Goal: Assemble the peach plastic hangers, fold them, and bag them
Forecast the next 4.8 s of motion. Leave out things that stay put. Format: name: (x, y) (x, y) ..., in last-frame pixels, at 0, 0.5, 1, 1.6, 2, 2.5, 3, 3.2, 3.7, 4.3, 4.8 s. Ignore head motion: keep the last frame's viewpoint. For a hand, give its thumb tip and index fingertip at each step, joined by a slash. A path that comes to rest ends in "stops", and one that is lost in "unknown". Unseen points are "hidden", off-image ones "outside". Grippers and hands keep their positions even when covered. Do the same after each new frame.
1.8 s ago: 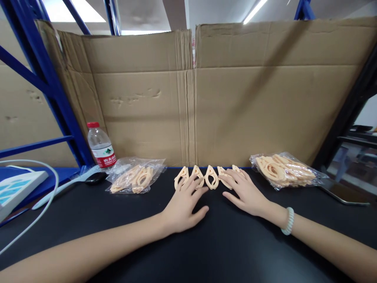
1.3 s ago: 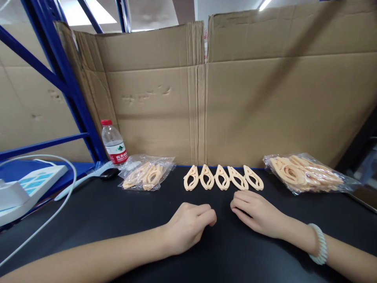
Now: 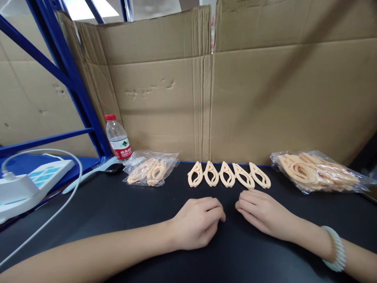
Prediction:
clear plastic bag: (152, 164) (152, 164) (152, 164) (176, 172) (241, 231) (238, 238) (237, 239) (238, 240) (246, 250) (241, 246) (237, 247)
left hand: (213, 219)/(224, 225) (213, 219)/(224, 223) (195, 179)/(201, 170) (198, 187)/(200, 186) outside (234, 235)/(240, 204) (238, 254)/(231, 204) (239, 255)/(231, 204) (242, 276)/(247, 221) (233, 273)/(240, 220) (229, 259)/(245, 241)
right hand: (241, 207)/(239, 213) (240, 208)/(240, 213) (242, 207)/(240, 213) (247, 196)/(245, 201) (253, 186)/(247, 185) (239, 235)/(226, 200) (232, 239)/(226, 200) (234, 239)/(228, 199) (245, 234)/(235, 202) (261, 274)/(257, 272) (268, 166)/(252, 164)

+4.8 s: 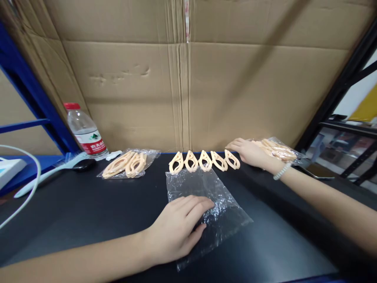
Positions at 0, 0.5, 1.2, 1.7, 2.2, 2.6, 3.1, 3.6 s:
peach folding hanger: (232, 160) (244, 176) (270, 222) (251, 232) (222, 247) (216, 192) stops
clear plastic bag: (205, 210) (202, 209) (205, 210) (206, 211) (209, 214) (206, 214) (212, 219) (210, 219)
left hand: (202, 224)/(214, 208) (197, 225)/(214, 224) (197, 240)/(213, 223) (197, 241)/(215, 222) (197, 244)/(219, 221) (198, 247)/(222, 221) (197, 247)/(219, 221) (196, 248)/(218, 221)
right hand: (236, 151)/(225, 150) (248, 170)/(244, 169) (308, 268)/(285, 235) unknown

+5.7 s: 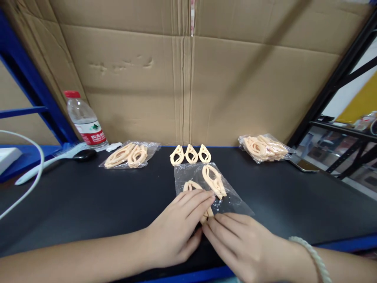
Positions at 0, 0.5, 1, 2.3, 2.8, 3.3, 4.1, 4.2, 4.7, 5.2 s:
peach folding hanger: (197, 199) (187, 181) stops
peach folding hanger: (204, 154) (204, 154) (204, 154) (253, 196) hidden hidden (205, 177) stops
peach folding hanger: (191, 154) (191, 154) (191, 154) (191, 154) (191, 154) (191, 154) (191, 154) (191, 154) (191, 156) (214, 156)
right hand: (219, 241)/(207, 233) (202, 226)/(196, 214) (214, 153)/(207, 154) (272, 220)/(258, 208) unknown

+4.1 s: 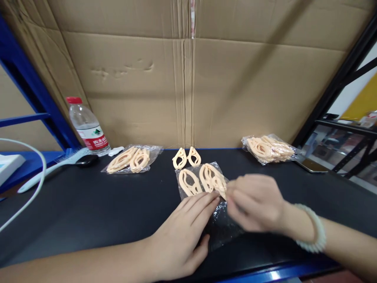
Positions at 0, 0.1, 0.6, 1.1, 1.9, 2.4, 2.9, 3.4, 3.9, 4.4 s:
peach folding hanger: (194, 156) (194, 156) (193, 159) (216, 158) (236, 175) (228, 177) (220, 180) (211, 183) (214, 179) (214, 179)
clear plastic bag: (212, 202) (213, 202) (215, 204) (214, 202) (214, 200) (213, 200) (215, 199) (209, 194) (214, 203) (215, 203)
right hand: (226, 194)/(229, 202) (230, 165)/(232, 175) (201, 152)/(187, 152) (225, 153)/(220, 153) (258, 195)/(240, 190) unknown

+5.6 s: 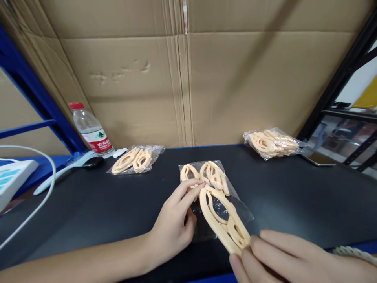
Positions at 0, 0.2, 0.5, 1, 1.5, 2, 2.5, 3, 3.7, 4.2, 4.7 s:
peach folding hanger: (219, 178) (219, 178) (219, 178) (219, 178) (219, 178) (219, 178) (219, 178) (219, 178) (220, 177) (222, 175) (222, 167)
peach folding hanger: (211, 201) (222, 219) (210, 180) (207, 176) (207, 176) (207, 176) (207, 176) (207, 176) (207, 175) (208, 173) (209, 169)
clear plastic bag: (211, 197) (211, 196) (208, 195) (210, 198) (211, 195) (207, 185) (206, 183) (205, 183) (206, 182) (209, 179) (210, 171)
left hand: (189, 211)/(211, 188) (190, 209)/(211, 186) (189, 210)/(210, 186) (190, 214)/(208, 203) (189, 211)/(193, 217) (182, 191)/(183, 188) (182, 193)/(190, 194) (182, 197)/(192, 190) (186, 202)/(194, 195) (180, 188)/(186, 196) (185, 149)/(187, 154)

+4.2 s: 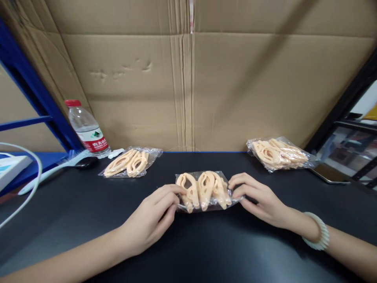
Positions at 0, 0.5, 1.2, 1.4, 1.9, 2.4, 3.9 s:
peach folding hanger: (221, 191) (223, 179) (237, 184) (264, 167) hidden hidden hidden
peach folding hanger: (188, 192) (191, 186) (205, 183) (236, 166) hidden hidden hidden
peach folding hanger: (206, 193) (212, 187) (228, 189) (255, 169) hidden hidden hidden
peach folding hanger: (214, 189) (218, 181) (231, 186) (258, 168) hidden hidden hidden
peach folding hanger: (205, 189) (207, 181) (221, 183) (248, 166) hidden hidden hidden
clear plastic bag: (206, 193) (208, 182) (218, 185) (248, 169) (278, 144) (277, 146) (281, 147)
left hand: (172, 203)/(179, 212) (183, 155)/(184, 162) (203, 165)/(198, 167) (225, 149)/(225, 151) (261, 129)/(257, 131) (257, 136)/(252, 137) (147, 169)/(146, 161)
right hand: (241, 196)/(236, 203) (223, 153)/(226, 160) (232, 161)/(237, 165) (258, 144)/(257, 148) (285, 124)/(288, 123) (283, 127)/(286, 126) (163, 159)/(163, 153)

